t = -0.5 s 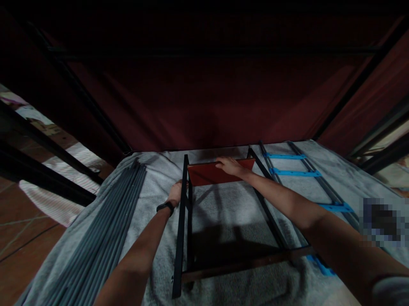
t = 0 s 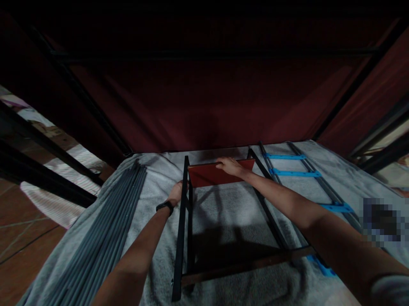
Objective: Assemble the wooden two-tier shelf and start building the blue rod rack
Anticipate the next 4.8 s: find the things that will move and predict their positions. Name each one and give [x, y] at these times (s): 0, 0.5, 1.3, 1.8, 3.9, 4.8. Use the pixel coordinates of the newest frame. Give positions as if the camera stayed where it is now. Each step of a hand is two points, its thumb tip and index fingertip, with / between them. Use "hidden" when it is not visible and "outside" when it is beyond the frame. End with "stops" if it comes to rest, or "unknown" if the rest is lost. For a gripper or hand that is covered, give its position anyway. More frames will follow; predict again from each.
left hand: [187, 188]/[190, 187] [187, 188]/[189, 189] [188, 187]/[189, 189] [188, 188]/[190, 189] [186, 182]/[186, 180] [159, 208]/[165, 203]

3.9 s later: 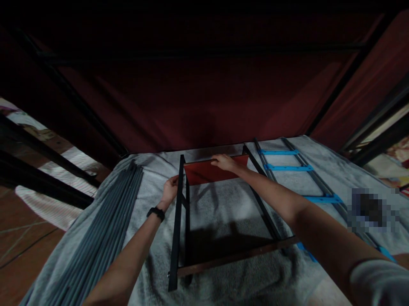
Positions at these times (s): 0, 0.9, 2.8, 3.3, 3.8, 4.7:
small metal screw: hidden [163, 207] [171, 177] [176, 172] [178, 169] [178, 168]
left hand: [181, 180]/[182, 179] [156, 207]/[162, 202] [171, 177]/[172, 179] [177, 172]/[177, 173] [177, 171]/[181, 171] [178, 169]/[178, 168]

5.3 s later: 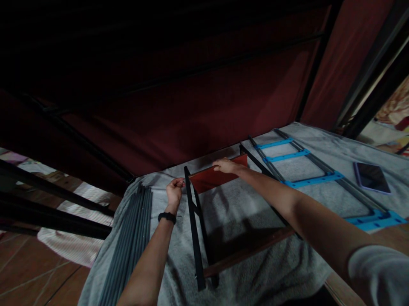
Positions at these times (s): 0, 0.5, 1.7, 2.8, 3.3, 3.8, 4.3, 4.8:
right hand: [215, 169]/[212, 169] [215, 169]/[213, 170] [215, 170]/[214, 170] [215, 170]/[214, 170] [215, 170]/[214, 170] [215, 170]/[213, 169] [216, 172]/[213, 162] [221, 170]/[216, 159]

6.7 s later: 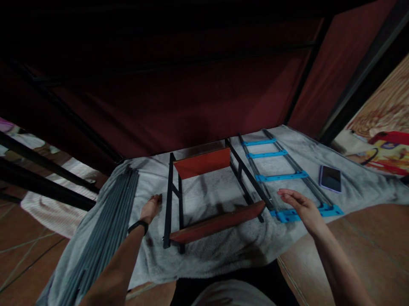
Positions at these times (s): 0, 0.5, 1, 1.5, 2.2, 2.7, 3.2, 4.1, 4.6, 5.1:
reddish-brown wooden shelf board: [203, 163] [203, 163] [203, 163] [199, 161] stops
small metal screw: hidden [177, 163] [241, 157] [242, 153] [233, 149] hidden hidden hidden hidden hidden
right hand: [283, 195]/[279, 193] [269, 163]/[264, 162] [241, 154]/[238, 155] [242, 150]/[243, 150] [236, 149]/[234, 148] [235, 148]/[231, 148] [234, 147]/[229, 147] [232, 147]/[228, 146] [231, 146]/[228, 145] [230, 143]/[229, 148]

